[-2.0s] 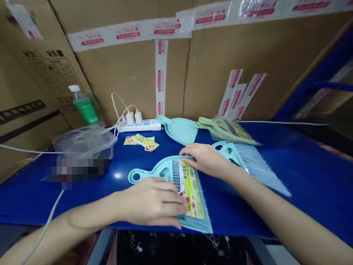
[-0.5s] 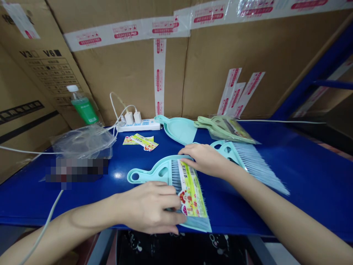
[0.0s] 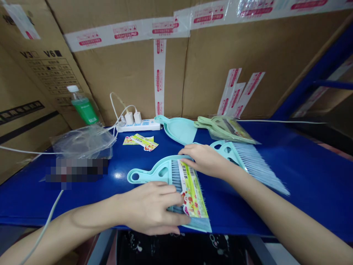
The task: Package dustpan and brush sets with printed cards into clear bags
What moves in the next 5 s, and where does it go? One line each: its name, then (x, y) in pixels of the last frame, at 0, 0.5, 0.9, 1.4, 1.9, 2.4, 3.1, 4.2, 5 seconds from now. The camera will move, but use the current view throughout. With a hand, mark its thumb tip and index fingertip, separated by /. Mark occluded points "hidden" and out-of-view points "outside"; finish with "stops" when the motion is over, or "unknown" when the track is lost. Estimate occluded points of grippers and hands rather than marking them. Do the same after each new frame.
yellow-green printed card: (192, 189) (192, 189) (189, 189) (189, 189) (189, 189) (191, 189) (192, 187) (190, 190) (188, 181)
left hand: (181, 235)/(189, 220) (184, 233)/(191, 218) (182, 232)/(187, 222) (181, 225)/(187, 222) (182, 227)/(187, 225) (182, 225)/(187, 219) (183, 224)/(188, 213) (182, 224)/(191, 215) (180, 208)/(184, 205)

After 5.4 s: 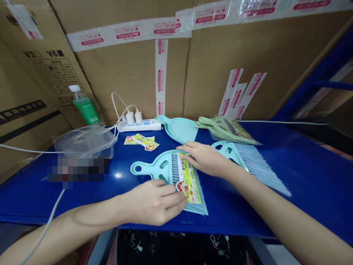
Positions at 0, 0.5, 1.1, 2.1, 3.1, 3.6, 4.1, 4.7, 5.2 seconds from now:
teal dustpan and brush set: (172, 176) (172, 175) (172, 175) (173, 175) (173, 176) (173, 176) (178, 178) (183, 177) (181, 173)
yellow-green printed card: (189, 179) (189, 178) (189, 177) (189, 176) (189, 176) (189, 178) (194, 180) (200, 178) (200, 175)
clear plastic bag: hidden hidden hidden (88, 148) (90, 150) (95, 149) (98, 161) (110, 161) (122, 168)
left hand: (180, 205)/(185, 201) (174, 189)/(174, 180) (169, 176)/(169, 172) (124, 150)/(130, 147) (120, 148)/(121, 151) (130, 157)/(130, 165) (128, 164)/(132, 171) (130, 192)/(134, 184) (146, 195)/(145, 203)
right hand: (182, 155)/(175, 151) (182, 155)/(175, 151) (196, 154)/(178, 151) (194, 148)/(184, 151) (185, 150)/(177, 151) (185, 149)/(177, 152) (185, 150)/(182, 155) (187, 148)/(185, 156) (188, 146)/(187, 152)

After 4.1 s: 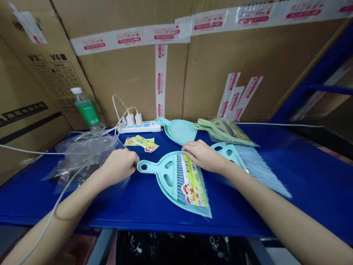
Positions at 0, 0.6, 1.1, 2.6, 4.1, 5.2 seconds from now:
teal dustpan and brush set: (177, 179) (183, 178) (180, 174) (180, 175) (176, 175) (170, 175)
yellow-green printed card: (194, 181) (199, 179) (199, 176) (198, 176) (194, 177) (184, 179)
clear plastic bag: (99, 162) (111, 161) (122, 168) (130, 168) (128, 163) (130, 166)
left hand: (129, 165)/(132, 172) (130, 192)/(134, 185) (146, 195)/(144, 203) (145, 173)/(144, 172) (143, 164)/(146, 163) (154, 168)/(160, 164)

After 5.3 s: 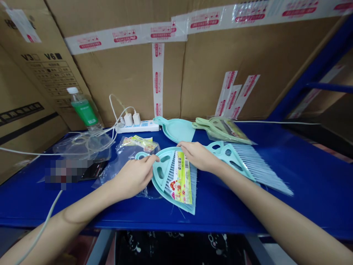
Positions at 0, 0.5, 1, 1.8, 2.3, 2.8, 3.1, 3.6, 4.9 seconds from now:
teal dustpan and brush set: (168, 174) (168, 175) (164, 169) (162, 169) (162, 168) (163, 166) (163, 166) (162, 168) (157, 170)
yellow-green printed card: (183, 178) (180, 178) (176, 171) (174, 172) (176, 170) (178, 168) (177, 167) (176, 169) (170, 173)
clear plastic bag: (129, 166) (127, 165) (122, 170) (123, 171) (128, 173) (131, 176) (132, 173) (132, 175) (136, 174)
left hand: (151, 167)/(156, 163) (166, 183)/(168, 163) (169, 182)/(168, 162) (157, 166)/(159, 156) unknown
right hand: (182, 146)/(175, 151) (180, 147)/(173, 146) (176, 148)/(174, 138) (172, 161)/(173, 151) (174, 159)/(173, 149) (176, 158)/(175, 147) (176, 157)/(175, 147) (174, 160)/(174, 149) (168, 163)/(171, 151)

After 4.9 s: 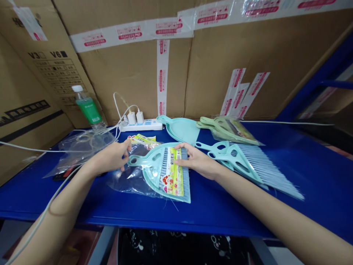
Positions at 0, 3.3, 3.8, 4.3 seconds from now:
teal dustpan and brush set: (161, 169) (137, 167) (138, 167) (137, 160)
yellow-green printed card: (174, 172) (148, 168) (148, 168) (152, 158)
clear plastic bag: (139, 173) (144, 174) (145, 175) (147, 172)
left hand: (127, 157)/(131, 154) (108, 151)/(115, 156) (121, 149)/(127, 148) (164, 195)/(157, 186)
right hand: (172, 163)/(175, 150) (160, 184)/(151, 171) (171, 163)/(165, 163) (172, 163)/(169, 159)

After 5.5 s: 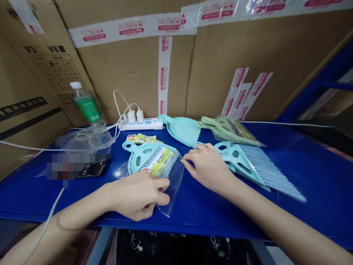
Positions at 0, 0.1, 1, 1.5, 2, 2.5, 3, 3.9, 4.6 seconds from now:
teal dustpan and brush set: (150, 160) (150, 160) (155, 159) (158, 159) (158, 159) (168, 159) (176, 165) (177, 168) (179, 167)
yellow-green printed card: (160, 163) (160, 163) (164, 165) (165, 166) (165, 167) (171, 166) (178, 175) (179, 179) (181, 179)
clear plastic bag: (154, 172) (155, 172) (159, 174) (163, 177) (163, 177) (171, 176) (178, 182) stops
left hand: (150, 203)/(153, 209) (150, 203)/(153, 209) (146, 203)/(148, 208) (141, 203)/(146, 207) (140, 202)/(145, 209) (141, 197)/(145, 206) (144, 189)/(153, 197) (155, 154)/(158, 149) (168, 186)/(175, 176)
right hand: (182, 159)/(184, 165) (182, 159)/(182, 163) (195, 160)/(192, 161) (199, 166)/(201, 173) (182, 154)/(181, 159) (195, 157)/(188, 152) (210, 176)/(198, 168) (208, 187)/(203, 177) (195, 156)/(197, 156)

